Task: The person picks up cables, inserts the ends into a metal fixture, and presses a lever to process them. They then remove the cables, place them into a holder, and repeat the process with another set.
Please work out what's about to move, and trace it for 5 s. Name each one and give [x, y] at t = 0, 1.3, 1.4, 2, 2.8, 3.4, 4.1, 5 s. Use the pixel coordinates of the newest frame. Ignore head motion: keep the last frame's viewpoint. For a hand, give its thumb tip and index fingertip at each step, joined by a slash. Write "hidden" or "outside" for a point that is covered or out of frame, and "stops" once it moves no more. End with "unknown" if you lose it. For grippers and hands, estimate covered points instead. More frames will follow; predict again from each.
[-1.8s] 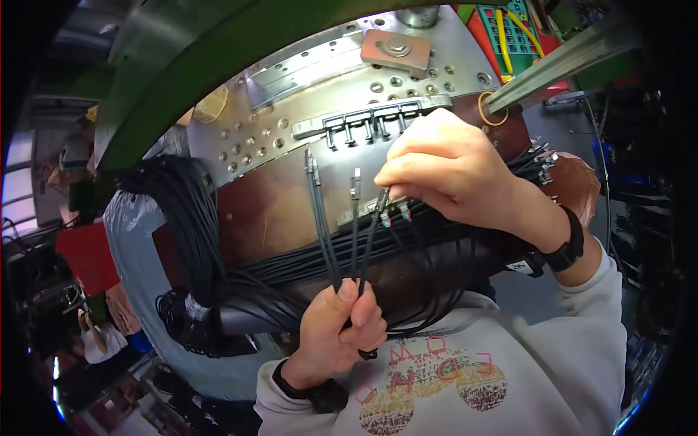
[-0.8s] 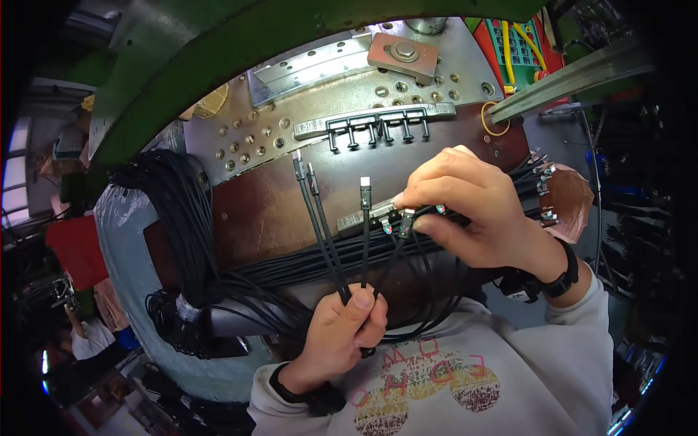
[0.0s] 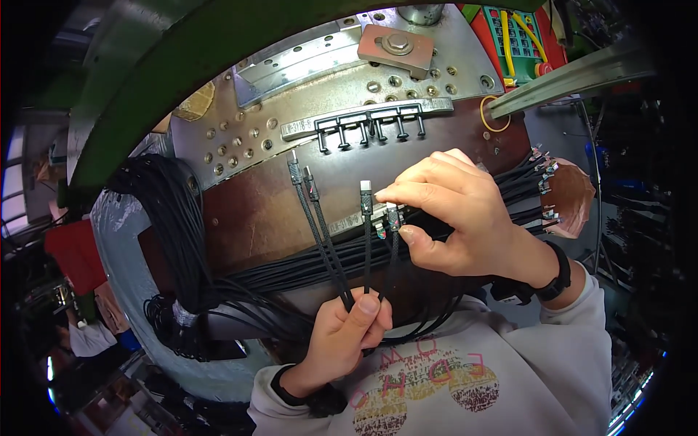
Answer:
metal fixture bar: [368, 112] [368, 112] [368, 112] [368, 112] [368, 112] [368, 112] [368, 112] [405, 140]
black plastic runner: [370, 122] [370, 122] [370, 122] [370, 122] [370, 122] [370, 122] [370, 122] [390, 140]
bunch of four black cables: [425, 281] [430, 268] [428, 270] [333, 170] [339, 131] [353, 169] stops
left hand: [363, 294]/[386, 323] [142, 254]/[177, 259] [185, 267]/[217, 264] [286, 46]/[305, 60] [267, 79]/[256, 36] [297, 319]/[292, 315] [310, 322]/[303, 311] [267, 266]/[262, 248]
right hand: [408, 232]/[390, 198] [432, 205]/[423, 187] [429, 204]/[420, 187] [342, 33]/[324, 25] [342, 37]/[349, 20] [495, 259]/[499, 241] [497, 264]/[500, 250] [390, 127]/[424, 133]

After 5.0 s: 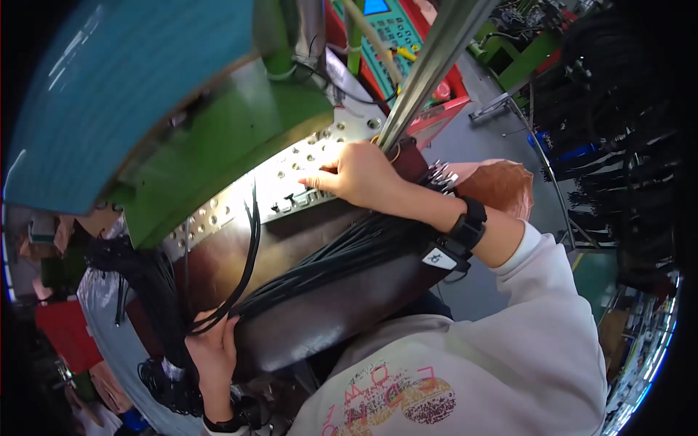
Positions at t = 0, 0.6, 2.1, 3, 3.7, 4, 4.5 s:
metal fixture bar: [316, 194] [331, 193] [323, 224] stops
bunch of four black cables: hidden hidden [311, 283] [302, 291] [317, 283] [317, 278] [327, 275]
left hand: [234, 319]/[227, 304] [212, 301]/[218, 308] [318, 288]/[337, 277] [308, 297]/[339, 304] [326, 289]/[355, 295] [320, 286]/[356, 292] [328, 280]/[364, 301]
right hand: [301, 187]/[335, 184] [330, 180]/[346, 172] [326, 272]/[315, 253] [323, 243]/[313, 235] [330, 223]/[320, 218] [335, 231]/[327, 226] [328, 226]/[328, 222]

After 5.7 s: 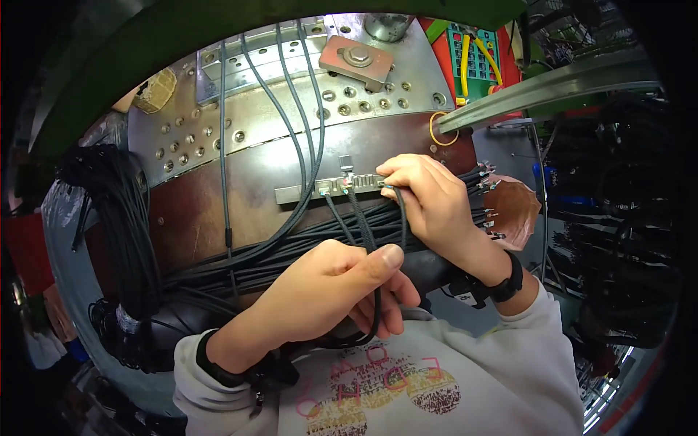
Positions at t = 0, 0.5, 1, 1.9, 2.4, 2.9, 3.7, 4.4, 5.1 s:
metal fixture bar: [354, 183] [354, 183] [356, 183] [353, 191] [353, 191] [353, 191] [335, 197] hidden hidden
metal fixture bar: hidden hidden hidden hidden [294, 66] [266, 131] [283, 137] stops
black plastic runner: hidden hidden hidden hidden [291, 80] [263, 144] [287, 145] stops
bunch of four black cables: [300, 125] [300, 125] [300, 125] [270, 134] [299, 173] hidden hidden hidden hidden
bunch of four black cables: [371, 234] [373, 229] [381, 240] [384, 250] [384, 250] [384, 250] [379, 266] [288, 124] [296, 130]
left hand: [395, 247]/[403, 306] [435, 254]/[424, 301] [309, 207]/[314, 187] [255, 75]/[299, 88] [291, 181]/[335, 199] unknown
right hand: [394, 190]/[394, 180] [397, 192]/[397, 179] [398, 194]/[411, 186] [314, 23]/[325, 15] [309, 79]/[314, 65] [281, 128]/[282, 105] [370, 190]/[356, 170] [311, 38]/[295, 22] [311, 48]/[321, 34]

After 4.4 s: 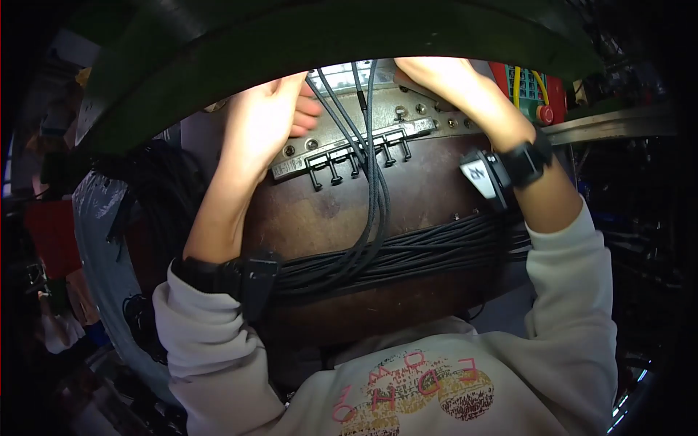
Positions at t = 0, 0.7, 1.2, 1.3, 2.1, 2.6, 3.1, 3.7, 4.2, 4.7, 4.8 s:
metal fixture bar: [351, 147] [351, 147] [351, 147] [351, 147] [351, 147] [351, 147] [347, 151] [414, 186] [426, 168] stops
black plastic runner: [358, 156] [358, 156] [358, 156] [358, 156] [358, 156] [358, 156] [341, 160] [421, 173] [574, 225] hidden hidden
left hand: [311, 61]/[313, 70] [318, 75]/[303, 59] [284, 97]/[251, 55] [268, 209]/[266, 154] [275, 319]/[262, 309] [287, 326]/[274, 311] [455, 269]/[429, 211] [334, 202]/[335, 175] [328, 238]/[299, 194] [302, 276]/[296, 264] [310, 290]/[300, 275]
right hand: [379, 50]/[363, 32] [377, 59]/[386, 46] [440, 98]/[439, 58] [549, 172]/[555, 135] [460, 271]/[463, 263] [481, 265]/[484, 247] [377, 177]/[367, 130] [435, 147]/[433, 156] [584, 246]/[588, 234] [477, 269]/[482, 259] [479, 268]/[484, 259]

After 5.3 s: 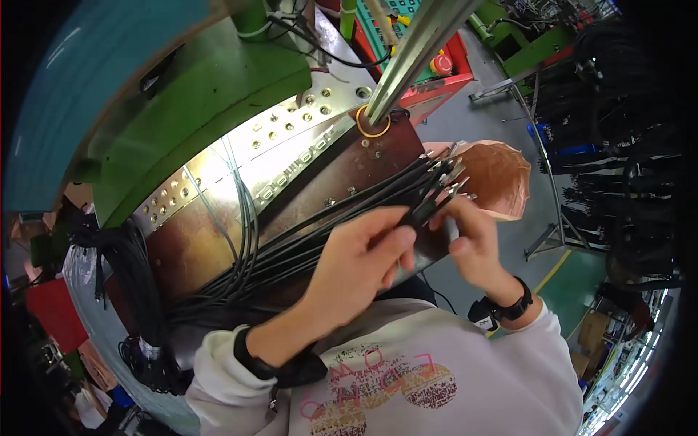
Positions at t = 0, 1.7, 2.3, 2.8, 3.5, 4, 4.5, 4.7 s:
metal fixture bar: hidden hidden hidden hidden [175, 102] [175, 102] [175, 102] [196, 115]
metal fixture bar: [299, 166] [299, 166] [299, 166] [299, 166] [299, 166] [299, 166] [300, 213] [291, 219]
bunch of four black cables: [240, 202] [240, 202] [240, 202] [240, 202] [240, 202] [240, 202] [240, 202] [227, 163]
bunch of four black cables: [414, 218] [278, 278] [271, 278] [284, 260] [308, 270] [315, 265] [318, 264] [321, 270]
left hand: [414, 226]/[420, 216] [278, 286]/[308, 299] [262, 288]/[306, 298] [301, 255]/[340, 260] [352, 278]/[394, 282] [361, 309]/[365, 326] [179, 130]/[208, 119] [211, 120]/[246, 120]
right hand: [429, 235]/[416, 203] [295, 226]/[285, 216] [314, 219]/[301, 214] [319, 216]/[304, 205] [336, 227]/[323, 215] [359, 181]/[353, 177] [345, 180]/[333, 170] [254, 64]/[260, 58]

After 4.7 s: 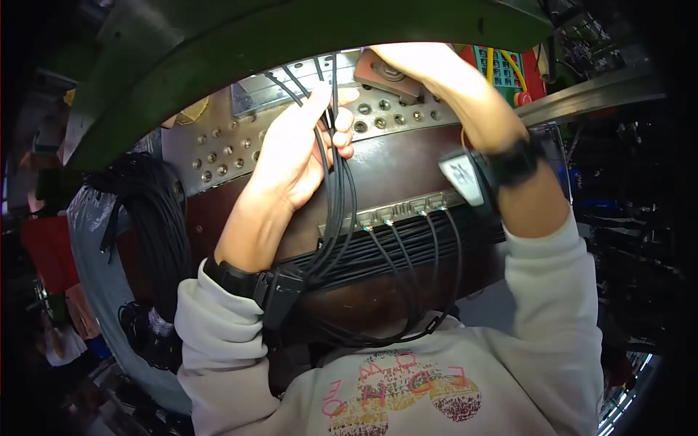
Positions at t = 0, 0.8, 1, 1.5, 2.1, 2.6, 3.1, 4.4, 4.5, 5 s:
metal fixture bar: [313, 71] [358, 146] [371, 157] stops
metal fixture bar: [395, 211] [395, 211] [395, 211] [395, 211] [383, 224] hidden hidden hidden hidden hidden
black plastic runner: hidden [359, 159] [373, 168] stops
bunch of four black cables: [329, 136] [283, 298] [331, 281] [349, 269] hidden hidden hidden hidden hidden hidden
bunch of four black cables: [421, 270] [421, 270] [421, 270] [421, 270] [410, 289] [321, 164] [342, 153] [335, 143] stops
left hand: [317, 84]/[353, 97] [277, 316]/[294, 358] [311, 293]/[322, 336] [337, 282]/[348, 323] [104, 292]/[144, 279] [278, 68]/[303, 85] [262, 85]/[278, 58] [284, 340]/[271, 330] [280, 337]/[267, 327] [275, 325]/[259, 312]
right hand: [365, 42]/[369, 38] [384, 155]/[384, 133] [389, 211]/[381, 196] [403, 231]/[408, 215] [402, 228]/[400, 207] [329, 40]/[316, 21] [339, 71]/[327, 51] [470, 283]/[474, 265] [466, 282]/[470, 267] [460, 268]/[464, 258]

